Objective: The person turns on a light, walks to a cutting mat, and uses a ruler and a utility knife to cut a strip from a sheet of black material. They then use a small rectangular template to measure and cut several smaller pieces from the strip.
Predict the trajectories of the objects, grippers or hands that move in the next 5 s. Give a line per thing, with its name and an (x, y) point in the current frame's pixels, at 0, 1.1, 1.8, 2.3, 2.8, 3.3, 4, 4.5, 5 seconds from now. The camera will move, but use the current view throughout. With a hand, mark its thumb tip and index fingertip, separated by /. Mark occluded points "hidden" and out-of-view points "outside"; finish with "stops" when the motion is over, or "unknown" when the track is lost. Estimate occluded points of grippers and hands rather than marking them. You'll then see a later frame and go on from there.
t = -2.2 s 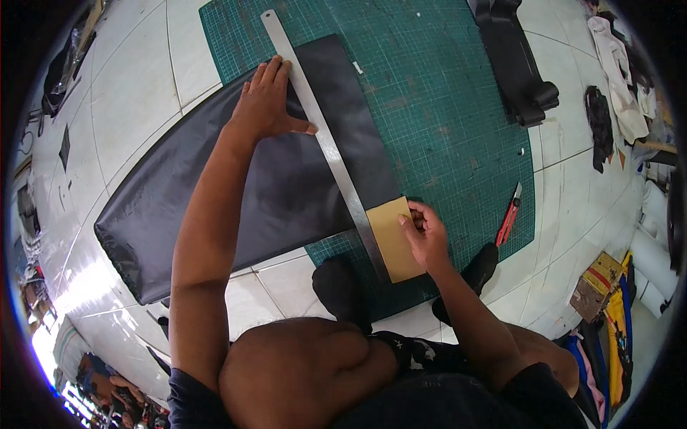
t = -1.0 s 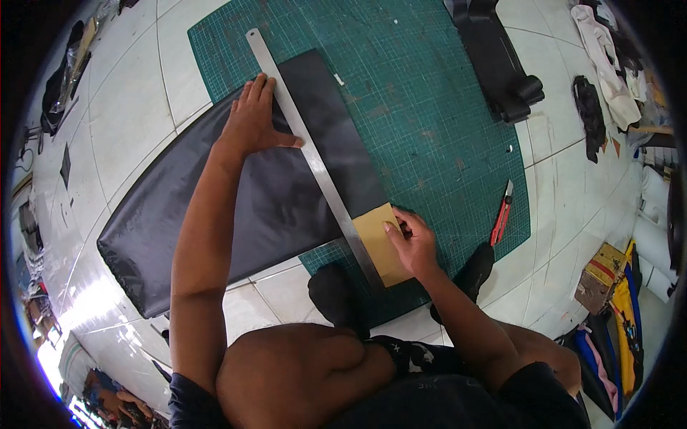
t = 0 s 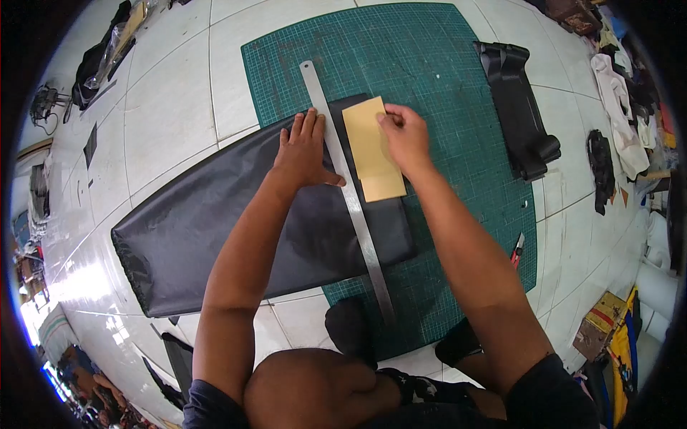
tan cardboard template: (374, 149) (407, 285) (416, 292) (446, 236) stops
red utility knife: (517, 251) (517, 251) (517, 251) (513, 263) (493, 219) (342, 126) (327, 123) (368, 231) (393, 297)
left hand: (337, 186)/(318, 115) (337, 186)/(319, 115) (336, 185)/(321, 113) (340, 187)/(326, 132) (347, 210)/(325, 132) (344, 208)/(328, 133) (344, 208)/(331, 133) (346, 207)/(326, 130) (346, 210)/(325, 132)
right hand: (377, 117)/(381, 118) (418, 259)/(417, 246) (409, 262)/(411, 249) (515, 248)/(525, 252) (484, 210)/(494, 192) (346, 144)/(357, 137) (336, 127)/(344, 117) (370, 257)/(381, 257) (393, 312)/(400, 297)

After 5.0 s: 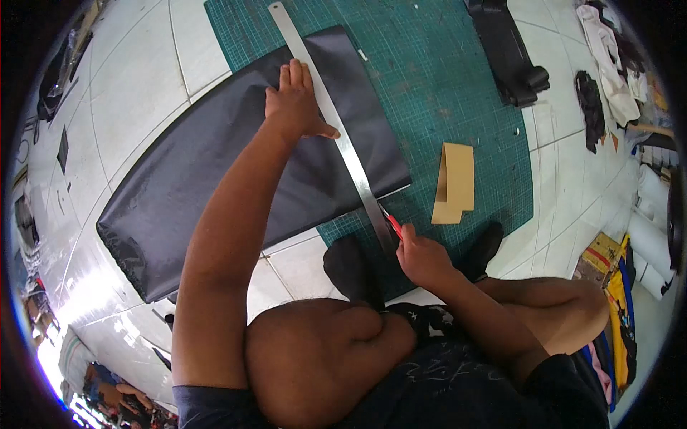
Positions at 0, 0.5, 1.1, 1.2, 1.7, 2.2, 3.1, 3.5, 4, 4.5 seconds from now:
red utility knife: (395, 225) (317, 60) (308, 50) (306, 49) (335, 99) (396, 235) (304, 49) (301, 45) (400, 99) (422, 109)
left hand: (333, 141)/(302, 65) (331, 140)/(303, 66) (332, 138)/(309, 64) (330, 138)/(308, 64) (331, 139)/(301, 64) (333, 140)/(303, 63) (332, 139)/(304, 65) (332, 139)/(308, 66) (334, 114)/(298, 62) (324, 41)/(318, 33)
right hand: (395, 245)/(400, 228) (316, 78)/(329, 73) (309, 66)/(324, 64) (310, 63)/(323, 60) (337, 121)/(343, 109) (397, 250)/(399, 234) (305, 65)/(319, 61) (307, 61)/(323, 55) (385, 120)/(389, 113) (401, 123)/(417, 120)

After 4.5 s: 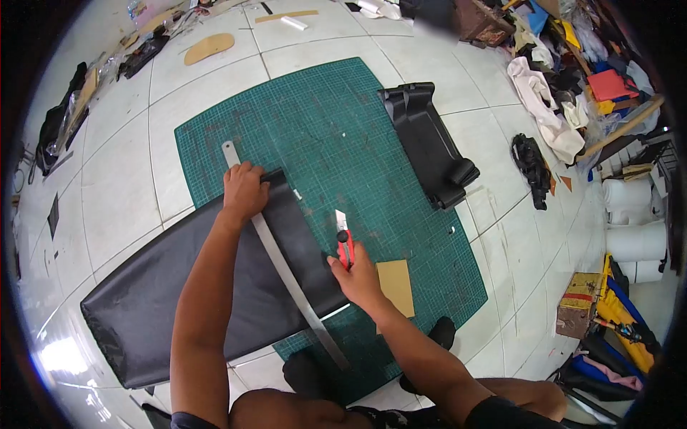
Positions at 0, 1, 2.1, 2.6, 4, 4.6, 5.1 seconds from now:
red utility knife: (345, 242) (443, 194) (347, 261) (321, 316) (369, 224) stops
black material strip: (302, 241) (387, 142) (429, 155) (429, 155) (424, 137) stops
left hand: (264, 185)/(260, 176) (366, 67)/(345, 59) (236, 239)/(221, 211) (225, 241)/(208, 215) (308, 140)/(278, 128) stops
right hand: (329, 257)/(345, 250) (421, 203)/(431, 189) (335, 275)/(345, 262) (305, 333)/(328, 320) (414, 115)/(416, 103) (412, 117)/(405, 98) (410, 111)/(408, 100)

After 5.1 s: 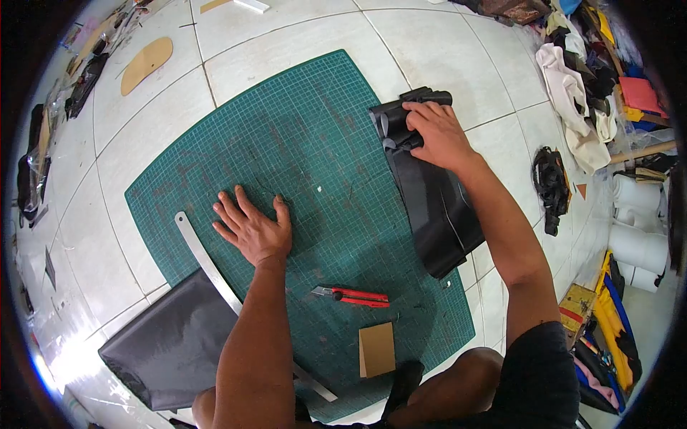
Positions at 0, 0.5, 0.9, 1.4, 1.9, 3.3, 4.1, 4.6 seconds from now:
right hand: (415, 150)/(413, 129) (405, 143)/(390, 107) (407, 152)/(409, 115) (412, 123)/(431, 86) (408, 121)/(432, 105) (486, 274)/(500, 252) (438, 328)/(445, 311) (419, 353)/(420, 333)

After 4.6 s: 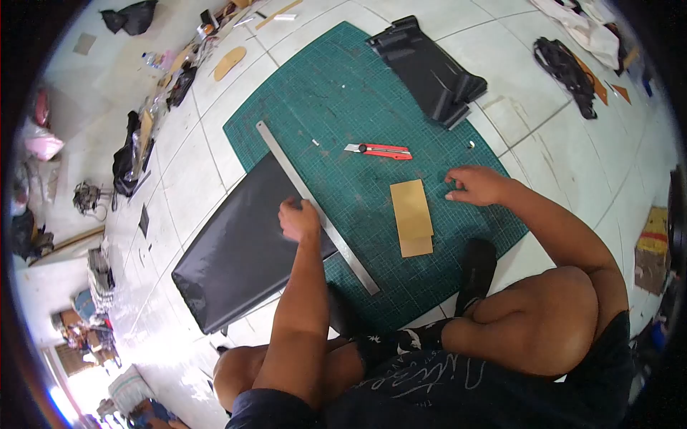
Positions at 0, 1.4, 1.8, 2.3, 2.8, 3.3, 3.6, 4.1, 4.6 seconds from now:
tan cardboard template: (412, 218) (414, 232) (421, 223) (419, 225) (517, 144) stops
red utility knife: (379, 151) (379, 151) (379, 151) (380, 152) (393, 157) stops
black material strip: (423, 75) (423, 75) (423, 75) (423, 75) (423, 75) (423, 75) (419, 80) (414, 84) (411, 84)
left hand: (303, 202)/(288, 202) (273, 259)/(262, 265) (342, 182)/(330, 175) (391, 170)/(377, 146) (400, 166)/(391, 150) (389, 66)/(371, 53) (395, 45)/(383, 31) (390, 47)/(381, 35) (381, 52)/(378, 43)
right hand: (447, 199)/(454, 192) (421, 199)/(424, 194) (468, 173)/(465, 162) (443, 212)/(412, 194) (533, 154)/(534, 137) (504, 89)/(512, 80) (502, 91)/(511, 85) stops

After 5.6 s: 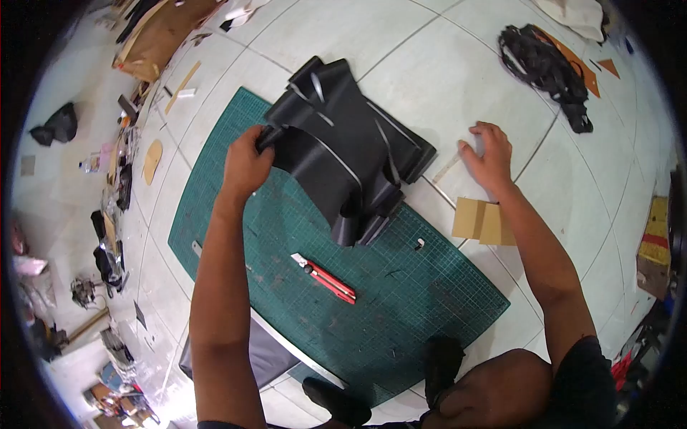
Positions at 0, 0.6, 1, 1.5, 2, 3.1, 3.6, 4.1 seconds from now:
black material strip: (322, 177) (254, 259) (276, 284) (378, 299) (373, 308) stops
left hand: (268, 150)/(267, 135) (222, 278)/(149, 246) (306, 341)/(300, 317) (336, 332)/(331, 322) (321, 334)/(299, 323) (325, 340)/(304, 333) (332, 346)/(320, 344) (326, 335)/(298, 327)
right hand: (464, 146)/(476, 131) (261, 268)/(250, 241) (206, 358)/(189, 307) (415, 290)/(424, 284) (415, 295)/(437, 272) (414, 283)/(427, 269) (417, 289)/(429, 274) (416, 293)/(430, 279)

